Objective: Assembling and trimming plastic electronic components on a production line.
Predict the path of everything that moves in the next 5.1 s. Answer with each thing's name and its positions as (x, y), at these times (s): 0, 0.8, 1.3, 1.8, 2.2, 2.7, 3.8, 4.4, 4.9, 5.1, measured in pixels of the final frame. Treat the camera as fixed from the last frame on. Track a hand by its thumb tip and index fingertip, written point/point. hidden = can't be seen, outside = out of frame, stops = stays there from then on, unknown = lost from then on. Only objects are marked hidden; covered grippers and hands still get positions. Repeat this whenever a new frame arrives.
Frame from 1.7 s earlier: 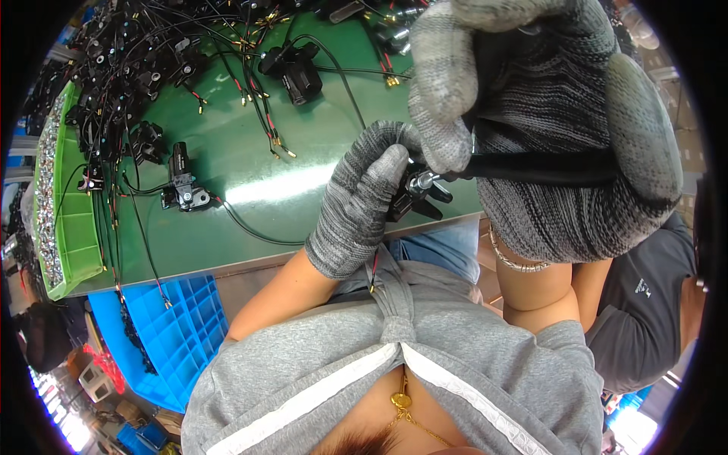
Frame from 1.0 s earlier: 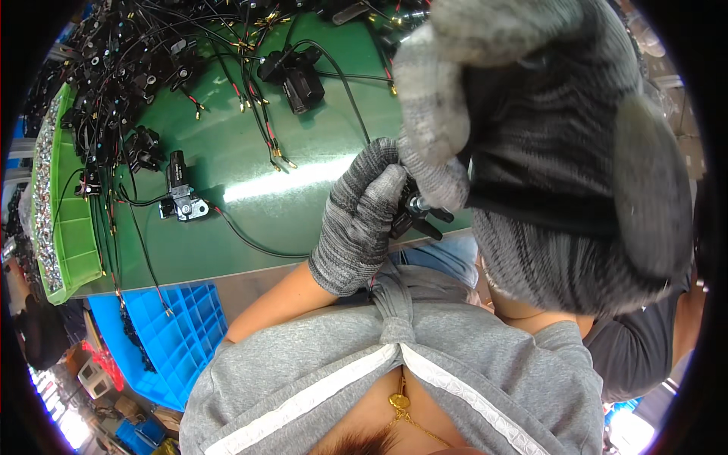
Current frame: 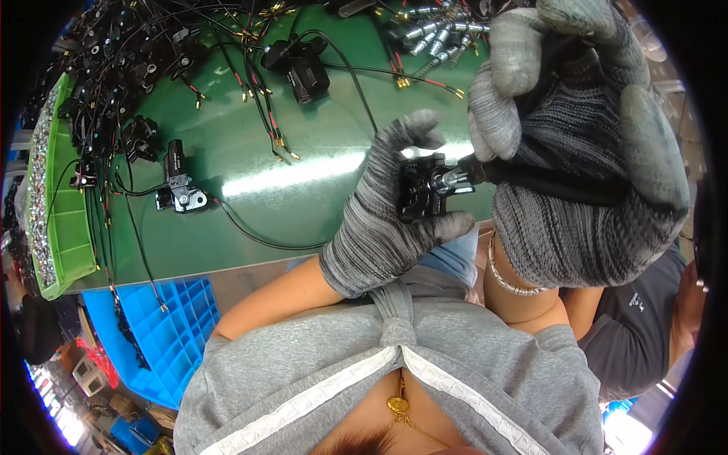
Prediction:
black-handled circlip pliers: (498, 173) (541, 182) (499, 55) (526, 189) (487, 194) (543, 169) (507, 191) (517, 195) (527, 175) (518, 177)
black brake housing with cable: (423, 188) (432, 202) (403, 194) (424, 189) (422, 190) (430, 196) (424, 198) (416, 180) hidden hidden
left hand: (466, 223)/(430, 130) (460, 220)/(455, 171) (431, 197)/(429, 169) (416, 176)/(413, 131) (433, 209)/(422, 136) (407, 198)/(400, 104) (424, 192)/(409, 117) (440, 199)/(425, 140) unknown

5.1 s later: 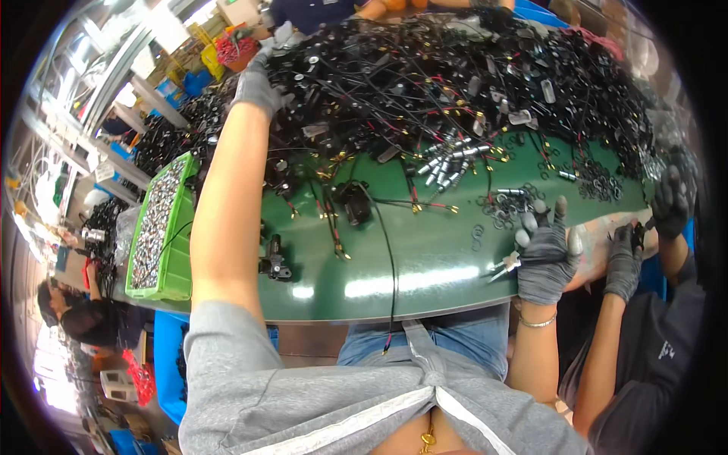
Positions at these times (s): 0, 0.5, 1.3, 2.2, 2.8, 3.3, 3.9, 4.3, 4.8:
black-handled circlip pliers: (521, 262) (436, 238) stops
left hand: (268, 48)/(272, 57) (447, 208)/(443, 191) (460, 195)/(454, 173) (487, 211)/(490, 184) (451, 163)/(445, 150) (481, 188)/(512, 170) (513, 255)/(525, 230) (511, 255)/(522, 228) (506, 226)/(512, 207)
right hand: (575, 237)/(558, 197) (438, 187)/(463, 139) (517, 172)/(456, 152) (520, 172)/(479, 150) (554, 182)/(467, 149) (584, 178)/(503, 123) (564, 180)/(531, 129) (569, 181)/(510, 124) (572, 179)/(514, 122)

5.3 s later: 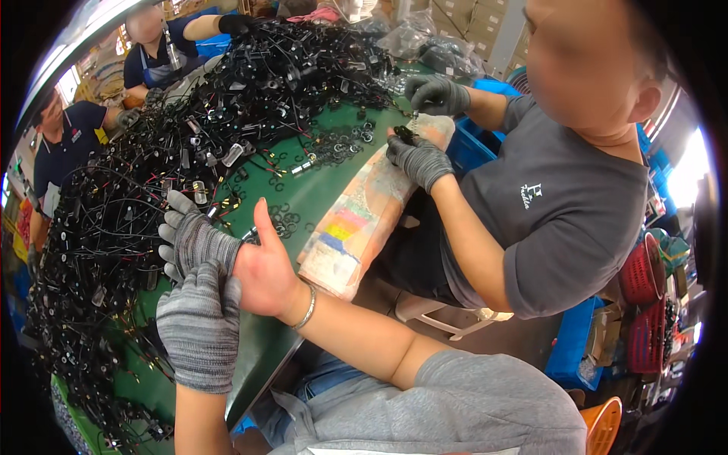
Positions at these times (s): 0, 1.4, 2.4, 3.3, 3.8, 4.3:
left hand: (229, 286)/(210, 270) (113, 283)/(139, 326) (297, 280)/(290, 238) (266, 257)/(256, 239) (249, 240)/(235, 224) (233, 255)/(227, 246)
right hand: (267, 194)/(180, 205) (268, 185)/(203, 178) (333, 124)/(228, 118) (335, 129)/(231, 117) (301, 149)/(209, 155) (269, 179)/(194, 167)

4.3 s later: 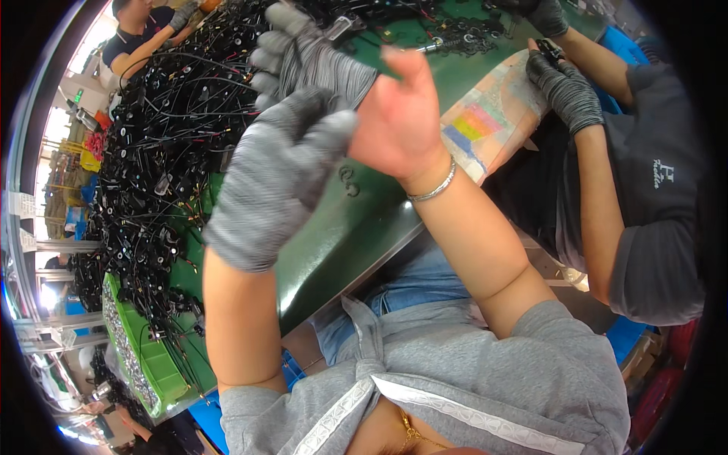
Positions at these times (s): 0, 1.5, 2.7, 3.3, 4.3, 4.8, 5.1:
black brake housing with cable: (219, 228) (219, 228) (177, 264) (226, 266) (266, 278) (236, 257) (108, 159)
metal piston with spring: hidden hidden hidden hidden (229, 139) (328, 191) (339, 185)
left hand: (335, 136)/(326, 125) (219, 291)/(191, 272) (165, 280)/(163, 255) (219, 300)/(212, 239) (272, 305)/(233, 255) (199, 240)/(211, 226) (71, 140)/(80, 139)
right hand: (399, 43)/(287, 25) (280, 214)/(264, 207) (385, 95)/(362, 87) (367, 92)/(342, 85) (227, 139)/(216, 118) (328, 191)/(320, 181) (345, 189)/(335, 181)

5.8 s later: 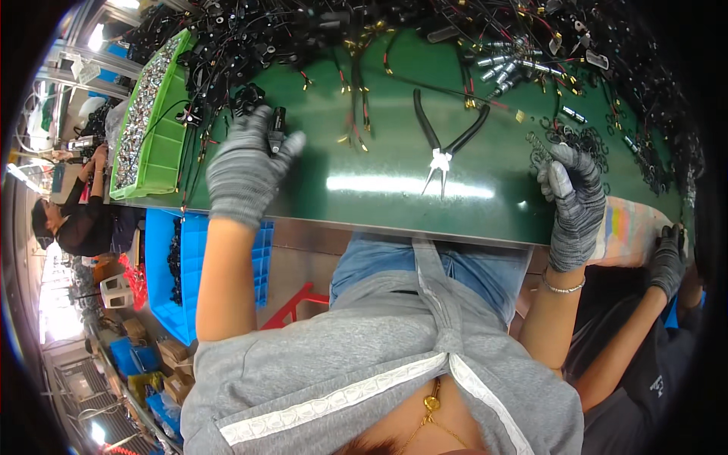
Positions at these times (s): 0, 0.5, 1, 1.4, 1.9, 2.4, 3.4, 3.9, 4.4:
black-handled circlip pliers: (441, 150) (441, 150) (441, 150) (441, 150) (441, 150) (441, 150) (441, 150) (457, 146) (584, 176)
black brake housing with cable: (276, 132) (323, 147) (491, 187) (512, 179) (509, 188) (512, 197) (468, 193) (229, 165) (335, 158)
metal piston with spring: (549, 163) (558, 175) (576, 177) (582, 180) (552, 165) (538, 182) (487, 191) (189, 144) hidden
left hand: (283, 145)/(249, 113) (325, 162)/(328, 106) (481, 168)/(511, 136) (506, 205)/(539, 148) (514, 214)/(538, 126) (520, 225)/(538, 137) (484, 232)/(487, 159) (151, 171)/(188, 138) (275, 111)/(319, 134)
right hand: (551, 164)/(551, 148) (545, 176)/(556, 162) (565, 173)/(579, 160) (613, 188)/(600, 162) (530, 182)/(534, 148) (524, 181)/(525, 151) (540, 169)/(544, 141) (507, 139)/(507, 124) (630, 205)/(628, 183)

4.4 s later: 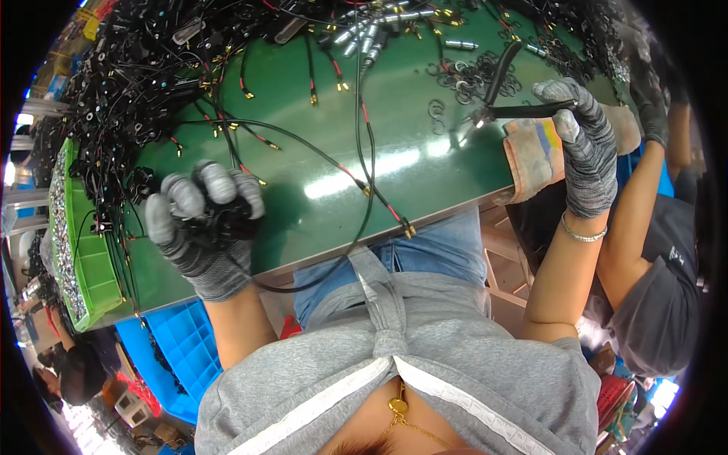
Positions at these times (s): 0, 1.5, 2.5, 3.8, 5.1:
black-handled circlip pliers: (491, 110) (405, 123) (458, 114) (468, 114) (314, 184)
black brake housing with cable: (218, 223) (343, 190) (346, 201) (347, 207) (349, 196)
left hand: (146, 208)/(190, 211) (339, 191)/(336, 141) (335, 189)/(347, 139) (331, 191)/(348, 152) (393, 216)/(357, 151)
right hand: (557, 115)/(547, 93) (465, 117)/(464, 89) (557, 120)/(501, 0) (513, 73)/(490, 26) (636, 58)/outside

